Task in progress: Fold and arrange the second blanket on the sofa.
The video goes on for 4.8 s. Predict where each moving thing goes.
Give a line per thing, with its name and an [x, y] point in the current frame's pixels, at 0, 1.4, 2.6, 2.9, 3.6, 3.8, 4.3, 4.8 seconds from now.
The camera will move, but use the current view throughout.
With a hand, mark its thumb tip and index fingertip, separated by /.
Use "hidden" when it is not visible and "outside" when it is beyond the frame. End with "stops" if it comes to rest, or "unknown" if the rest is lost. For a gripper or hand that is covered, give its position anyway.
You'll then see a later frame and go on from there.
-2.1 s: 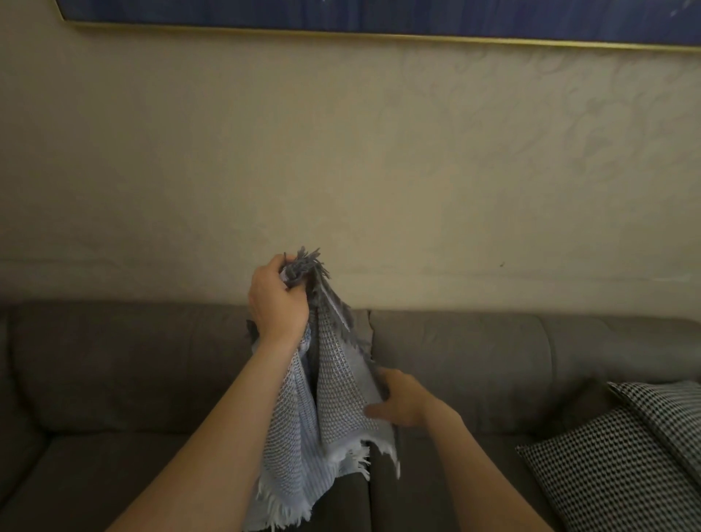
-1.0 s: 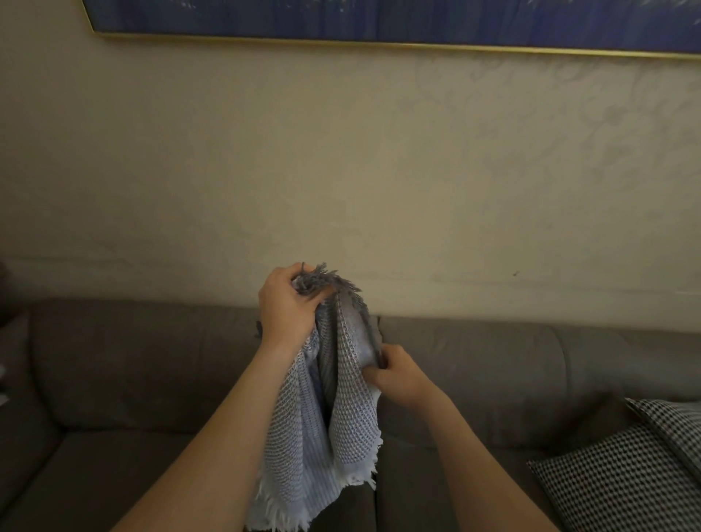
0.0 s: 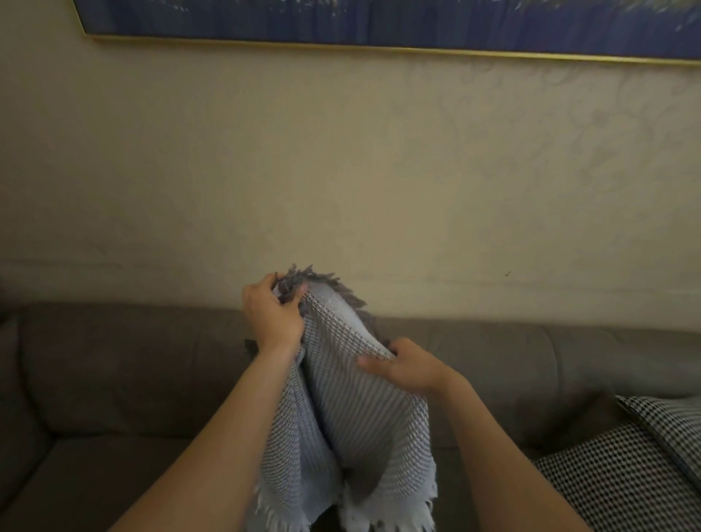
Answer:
gray woven fringed blanket: [345, 408] [365, 460] [356, 462] [353, 454] [369, 437] [369, 444] [357, 467] [353, 464]
left hand: [306, 280]/[295, 284] [371, 393]/[358, 382] [365, 387]/[371, 385] [358, 404]/[339, 395] [328, 375]/[327, 374] [338, 360]/[337, 376] [326, 361]/[311, 379] [341, 367]/[333, 386]
right hand: [359, 357]/[371, 370] [397, 376]/[422, 384] [370, 378]/[373, 384] [379, 350]/[389, 356] [436, 331]/[430, 349] [419, 337]/[424, 351] [397, 391]/[412, 393] [385, 373]/[399, 380]

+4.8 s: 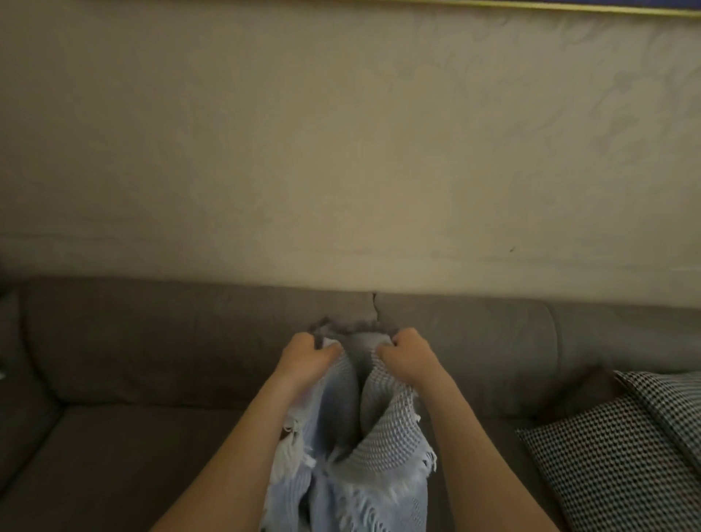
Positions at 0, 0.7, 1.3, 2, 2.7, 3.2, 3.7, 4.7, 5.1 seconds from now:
gray woven fringed blanket: [353, 437] [360, 453] [352, 446] [366, 429] [366, 441] [365, 445] [361, 456] stops
left hand: [341, 343]/[333, 361] [343, 352]/[345, 369] [316, 327]/[318, 353] [325, 369]/[324, 376] [353, 349]/[354, 355] [349, 339]/[348, 343] [368, 372]/[373, 360] [364, 361]/[371, 360] [364, 358]/[373, 360]
right hand: [386, 348]/[400, 356] [354, 362]/[370, 374] [372, 402]/[387, 412] [411, 320]/[402, 342] [380, 345]/[385, 358] [391, 335]/[403, 356] [384, 347]/[397, 373] [383, 355]/[382, 362] [387, 366]/[377, 365]

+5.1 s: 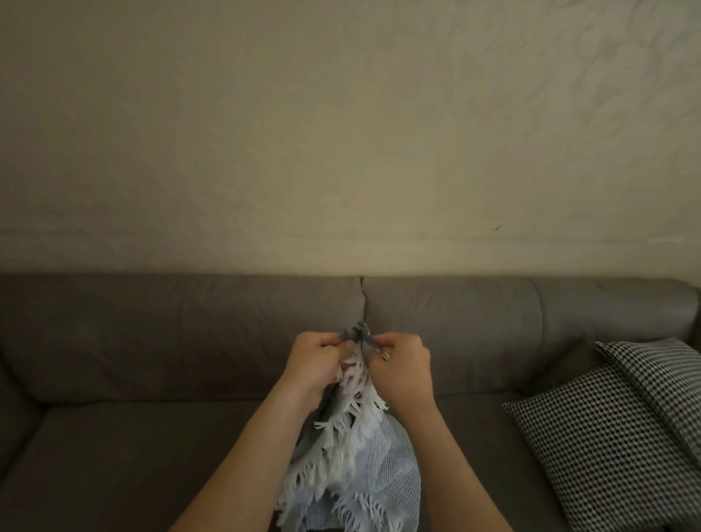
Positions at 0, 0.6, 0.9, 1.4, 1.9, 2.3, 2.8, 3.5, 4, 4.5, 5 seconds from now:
gray woven fringed blanket: [354, 448] [353, 453] [350, 459] [352, 457] [381, 426] [386, 384] [402, 410] [402, 426] [388, 415] [389, 404] [377, 385]
left hand: [352, 346]/[361, 347] [355, 355]/[352, 357] [354, 352]/[353, 364] [346, 382]/[354, 345] [343, 368]/[346, 367] [329, 323]/[338, 324] [332, 406]/[347, 382] [390, 353]/[380, 367] [324, 363]/[334, 366] [359, 391]/[351, 388] [317, 350]/[346, 342]
right hand: [376, 352]/[365, 353] [356, 366]/[350, 362] [352, 371]/[352, 360] [380, 369]/[358, 358] [433, 317]/[420, 291] [457, 262]/[449, 253] [447, 276]/[444, 277] [441, 292]/[439, 290] [466, 281]/[476, 296] [472, 274]/[469, 260] [473, 255]/[471, 241]

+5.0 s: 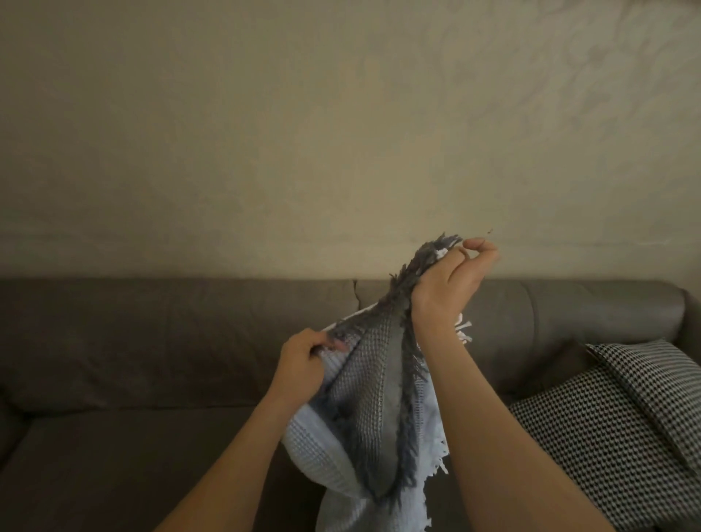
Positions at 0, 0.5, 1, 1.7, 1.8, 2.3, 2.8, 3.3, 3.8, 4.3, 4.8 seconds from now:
gray woven fringed blanket: [370, 395] [374, 391] [383, 410] [377, 395] [375, 393] [358, 398] [343, 410] [338, 411] [352, 417] [370, 392] [335, 395]
left hand: [310, 358]/[340, 350] [346, 367]/[361, 358] [394, 337]/[371, 346] [334, 334]/[329, 331] [336, 335]/[325, 326] [330, 325]/[329, 317] [351, 323]/[361, 315] [355, 334]/[351, 318] [344, 340]/[333, 326] [290, 317]/[284, 322] [257, 237]/[265, 233]
right hand: [466, 263]/[465, 249] [444, 239]/[441, 229] [423, 245]/[419, 234] [444, 237]/[453, 231] [410, 240]/[440, 233] [403, 290]/[400, 270] [421, 345]/[405, 332] [388, 341]/[379, 299] [383, 323]/[368, 322] [401, 287]/[389, 272] [389, 322]/[388, 309]

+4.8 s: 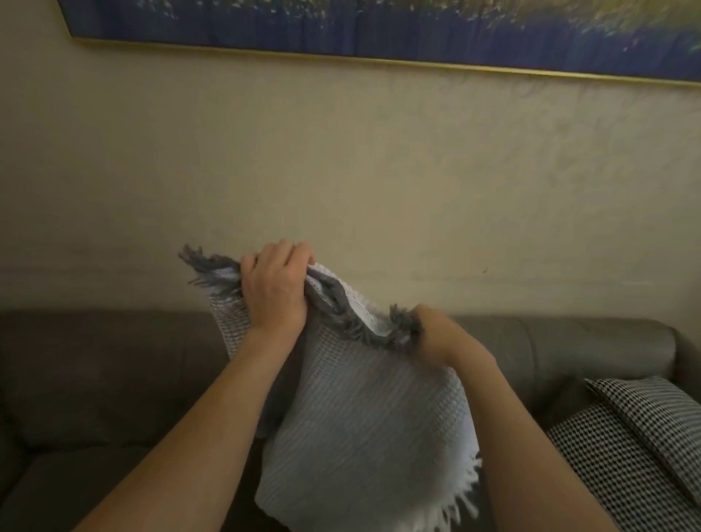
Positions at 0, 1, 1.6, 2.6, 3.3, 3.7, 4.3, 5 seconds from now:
gray woven fringed blanket: [356, 400] [349, 402] [328, 358] [340, 388] [357, 395] [367, 393] [349, 391] [340, 391]
left hand: [295, 265]/[302, 261] [274, 279]/[278, 285] [263, 244]/[278, 230] [276, 262]/[284, 271] [309, 318]/[338, 322] [330, 349]/[371, 300] [325, 312]/[309, 279] [324, 326]/[320, 277]
right hand: [400, 339]/[399, 328] [414, 303]/[425, 319] [364, 363]/[368, 333] [394, 331]/[435, 337] [431, 300]/[432, 306] [412, 293]/[402, 277] [343, 328]/[362, 335] [350, 338]/[361, 357]

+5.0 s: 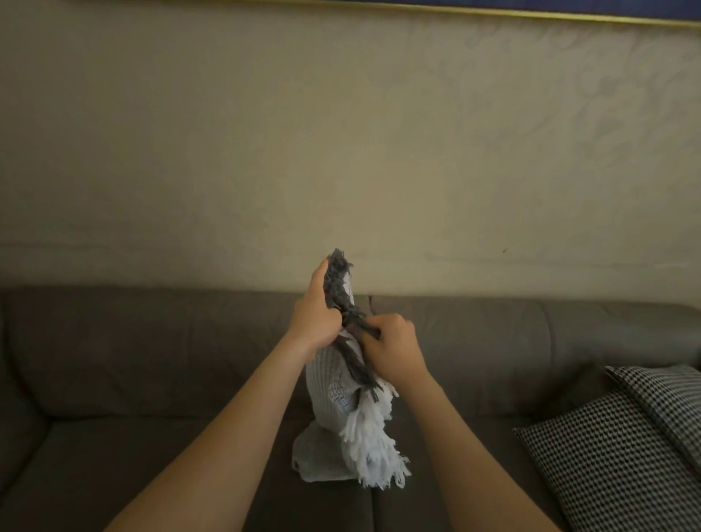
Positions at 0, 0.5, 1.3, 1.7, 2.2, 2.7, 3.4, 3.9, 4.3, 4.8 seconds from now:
gray woven fringed blanket: [345, 384] [341, 389] [373, 394] [363, 373] [362, 367] [389, 354] [352, 346] [366, 367] [376, 379] [363, 354]
left hand: [329, 313]/[325, 260] [322, 314]/[329, 279] [349, 319]/[336, 308] [331, 246]/[337, 233] [324, 267]/[309, 252] [326, 248]/[322, 240] [305, 251]/[306, 250] [377, 264]/[371, 235] [427, 332]/[408, 303] [429, 264]/[396, 245]
right hand: [357, 327]/[369, 347] [348, 360]/[345, 331] [419, 290]/[410, 309] [428, 298]/[421, 278] [392, 322]/[393, 287] [419, 286]/[453, 247] [419, 307]/[426, 295] [392, 289]/[397, 283] [393, 298]/[411, 289] [393, 329]/[388, 307]

